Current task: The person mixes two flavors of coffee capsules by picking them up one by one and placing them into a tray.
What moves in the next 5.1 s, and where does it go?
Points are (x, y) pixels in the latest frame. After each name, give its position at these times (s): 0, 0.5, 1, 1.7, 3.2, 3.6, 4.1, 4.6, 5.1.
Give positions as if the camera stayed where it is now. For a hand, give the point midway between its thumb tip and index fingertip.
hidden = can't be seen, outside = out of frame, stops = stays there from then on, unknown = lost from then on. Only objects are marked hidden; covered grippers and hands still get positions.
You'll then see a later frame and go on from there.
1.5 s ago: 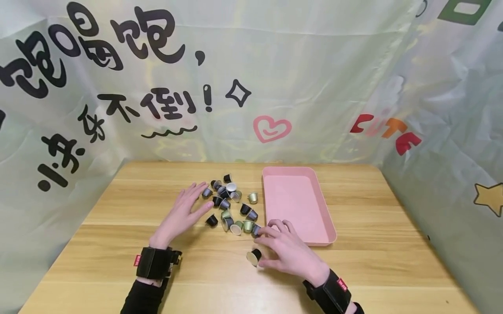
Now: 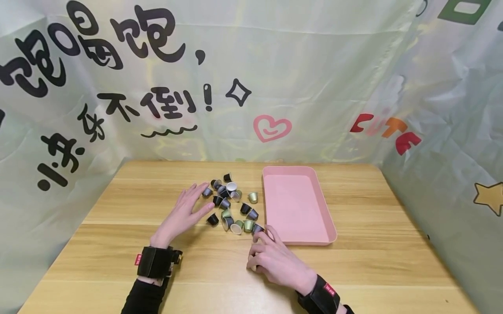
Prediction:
black coffee capsule: hidden (256, 249) (279, 216) (290, 185) (281, 186) stops
right hand: (257, 271) (256, 255) (275, 221) (289, 192) (284, 181) (293, 188) (306, 200) stops

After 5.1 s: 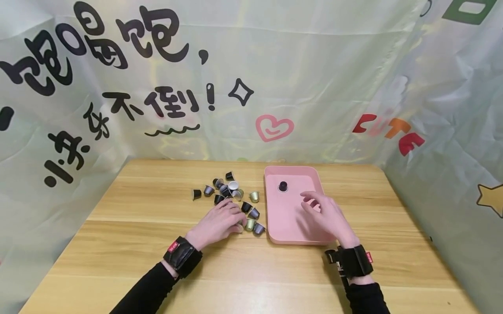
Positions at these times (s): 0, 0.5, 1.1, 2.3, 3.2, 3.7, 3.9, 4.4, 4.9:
silver-lidded coffee capsule: (240, 224) (248, 215) (261, 203) (274, 195) stops
left hand: (247, 231) (257, 217) (270, 206) (285, 196) (265, 194) (242, 199) (234, 200) (225, 198) (226, 199)
right hand: (307, 200) (311, 198) (314, 196) (312, 196) (308, 198) (306, 199) (305, 200) (283, 208) (261, 225)

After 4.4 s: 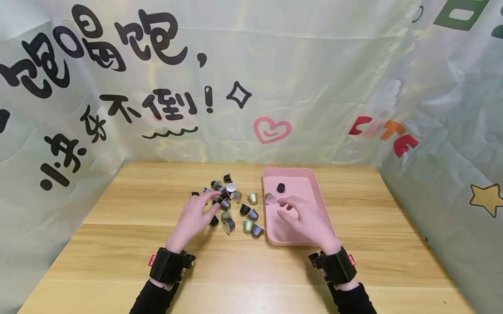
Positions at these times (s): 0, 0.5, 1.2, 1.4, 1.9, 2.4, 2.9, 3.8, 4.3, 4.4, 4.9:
blue-grey coffee capsule: (257, 231) (257, 231) (257, 230) (257, 231) (256, 233) (257, 234) (261, 225) (277, 189) (275, 178) stops
right hand: (281, 209) (259, 227) (259, 233) (259, 234) (259, 240) (262, 239) (263, 229) (281, 195) (279, 182) stops

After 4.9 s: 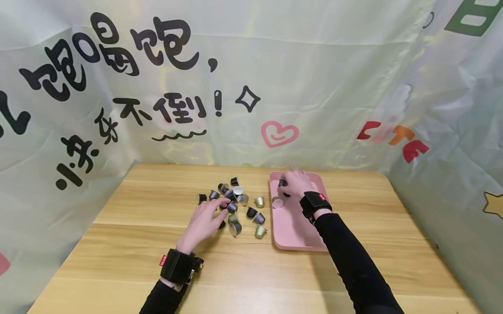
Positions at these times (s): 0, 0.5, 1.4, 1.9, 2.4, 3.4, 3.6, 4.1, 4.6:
light green coffee capsule: (261, 232) (261, 232) (261, 232) (261, 232) (261, 232) (261, 232) (266, 232) (256, 241) (252, 242)
left hand: (233, 207) (233, 208) (240, 212) (247, 216) (260, 235) (266, 245) (266, 246) (260, 249) (255, 250)
right hand: (286, 188) (286, 188) (286, 186) (294, 198) (298, 199) stops

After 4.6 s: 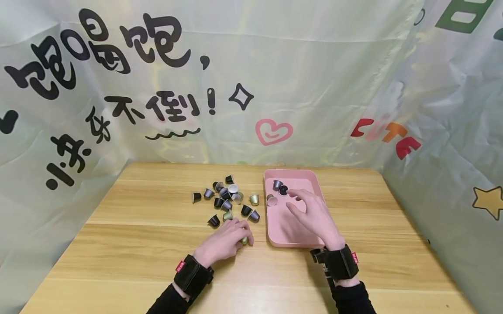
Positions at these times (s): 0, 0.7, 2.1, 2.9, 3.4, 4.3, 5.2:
light green coffee capsule: (244, 240) (245, 237) (275, 226) (276, 233) stops
left hand: (250, 247) (254, 243) (285, 229) (283, 230) (265, 225) (247, 211) (245, 211)
right hand: (292, 199) (295, 197) (298, 196) (298, 196) (297, 197) (288, 195) (273, 189)

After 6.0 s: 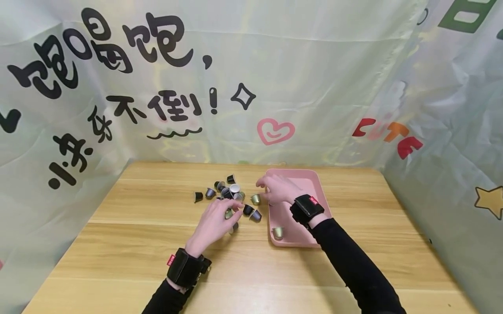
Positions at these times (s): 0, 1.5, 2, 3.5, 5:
light green coffee capsule: (255, 200) (256, 198) (255, 197) (290, 175) (291, 180)
right hand: (264, 192) (264, 201) (264, 201) (294, 180) (297, 181)

